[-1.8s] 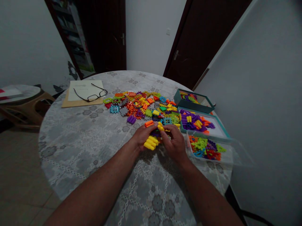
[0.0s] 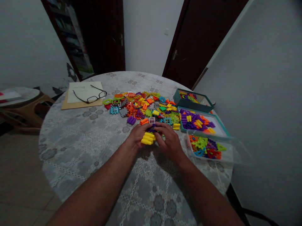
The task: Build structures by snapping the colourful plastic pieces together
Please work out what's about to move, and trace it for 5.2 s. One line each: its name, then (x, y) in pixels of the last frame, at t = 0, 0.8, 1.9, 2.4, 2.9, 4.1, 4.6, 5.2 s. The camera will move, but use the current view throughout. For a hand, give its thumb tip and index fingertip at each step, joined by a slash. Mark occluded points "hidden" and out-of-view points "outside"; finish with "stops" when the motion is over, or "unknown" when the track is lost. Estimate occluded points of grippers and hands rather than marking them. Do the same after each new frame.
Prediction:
yellow ridged block: (150, 136) (145, 132) (146, 132) (154, 131) (207, 117) hidden hidden hidden
yellow ridged block: (147, 141) (142, 137) (145, 136) (146, 136) (146, 135) (159, 132) (192, 116) (188, 115)
left hand: (155, 124)/(153, 123) (150, 124)/(152, 121) (148, 123)/(148, 122) (149, 123)/(148, 122) (148, 123)/(148, 122) (147, 120)/(147, 122) (147, 121)/(146, 121) (144, 116)/(149, 121)
right hand: (158, 134)/(153, 130) (180, 122)/(181, 125) (150, 139)/(148, 131) (155, 135)/(151, 129) (207, 120)/(209, 114) (163, 129)/(164, 126) (195, 120)/(197, 116) (159, 139)/(155, 134)

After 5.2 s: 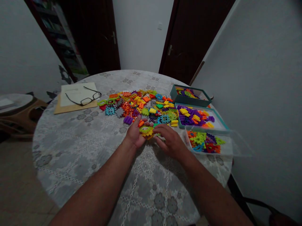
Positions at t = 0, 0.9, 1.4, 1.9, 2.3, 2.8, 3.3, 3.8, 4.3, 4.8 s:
yellow toothed square tile: (148, 133) (161, 130) (188, 90) hidden hidden hidden hidden hidden hidden hidden
orange ridged block: (141, 124) (137, 119) (143, 121) (155, 129) (190, 115) hidden hidden hidden hidden hidden
green tile with white window: (145, 130) (145, 130) (149, 133) (153, 143) (151, 131) (153, 126) (153, 124) (152, 125) (154, 125) (155, 124)
left hand: (140, 115)/(146, 119) (145, 118)/(146, 120) (153, 124)/(151, 119) (161, 137)/(164, 125) (151, 127)/(154, 121) (151, 124)/(152, 121) (151, 122)/(152, 121) (151, 124)/(151, 121) stops
right hand: (156, 138)/(152, 133) (165, 127)/(164, 128) (184, 98)/(183, 97) (157, 129)/(151, 127) (192, 117)/(190, 113) (184, 120)/(182, 118) (184, 122)/(183, 118) (183, 129)/(180, 123) (183, 129)/(177, 122) (181, 128)/(174, 123)

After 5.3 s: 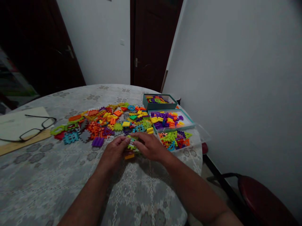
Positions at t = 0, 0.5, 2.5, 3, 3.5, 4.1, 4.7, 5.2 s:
green tile with white window: (133, 143) (148, 121) (157, 100) stops
bunch of colourful plastic pieces: hidden hidden hidden hidden (127, 132) (124, 138) (127, 136) (127, 130)
left hand: (132, 138)/(131, 140) (126, 137)/(126, 141) (138, 154)/(131, 136) (140, 154)/(130, 136) (136, 150)/(126, 134) (132, 146)/(124, 132) (126, 146)/(125, 128) unknown
right hand: (135, 142)/(131, 137) (149, 120)/(147, 120) unknown

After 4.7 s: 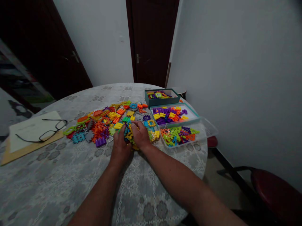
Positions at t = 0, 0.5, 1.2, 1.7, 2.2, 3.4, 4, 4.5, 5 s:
bunch of colourful plastic pieces: (128, 133) (128, 128) (116, 131) (115, 134) (120, 135) (116, 135) stops
yellow ridged block: hidden hidden hidden hidden (137, 127) (150, 124) (159, 116) hidden hidden
right hand: (133, 125)/(131, 123) (135, 123)/(132, 122) (124, 133)/(120, 133) (123, 139)/(117, 129) (135, 129)/(134, 121) (151, 126)/(147, 123) (162, 119)/(158, 114) (136, 146)/(132, 145) (128, 153)/(124, 149)

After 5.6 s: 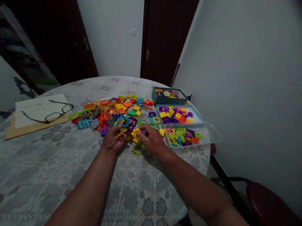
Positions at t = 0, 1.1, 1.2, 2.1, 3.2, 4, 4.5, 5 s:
bunch of colourful plastic pieces: (123, 126) (127, 128) (128, 129) (131, 130) (133, 129) (136, 133) (135, 132) (133, 131)
yellow ridged block: (136, 134) (163, 115) (163, 115) (163, 115) hidden hidden hidden hidden
blue toothed square tile: (124, 122) (129, 124) (130, 125) (133, 125) (136, 125) (143, 127) (147, 127) (166, 98)
yellow ridged block: (121, 123) (126, 124) (127, 125) (131, 125) stops
left hand: (125, 126)/(125, 120) (128, 128)/(129, 119) (128, 129)/(131, 120) (131, 129)/(133, 123) (135, 129)/(132, 123) (138, 128)/(140, 129) (137, 128)/(137, 128) (138, 128)/(137, 128)
right hand: (139, 134)/(137, 131) (152, 125)/(149, 120) (147, 128)/(145, 121) (150, 124)/(150, 119) (145, 124)/(142, 118) (143, 126)/(143, 130) (148, 126)/(147, 120) (167, 99)/(167, 96)

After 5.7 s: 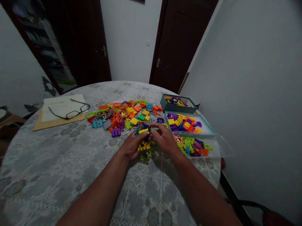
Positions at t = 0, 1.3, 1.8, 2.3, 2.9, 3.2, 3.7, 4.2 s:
yellow ridged block: (143, 131) (150, 131) (152, 129) (155, 127) (154, 127) (153, 129) (163, 123) (184, 117)
left hand: (149, 133)/(149, 131) (147, 134)/(147, 132) (148, 134)/(146, 133) (148, 135)/(146, 133) (146, 134)/(146, 133) (151, 135)/(147, 134) (145, 130)/(143, 134) (149, 133)/(146, 134)
right hand: (151, 130)/(149, 126) (154, 131)/(153, 131) (156, 129)/(155, 131) (158, 127)/(158, 130) (157, 128)/(158, 129) (154, 130)/(156, 130) (166, 124)/(167, 125) (189, 120)/(187, 118)

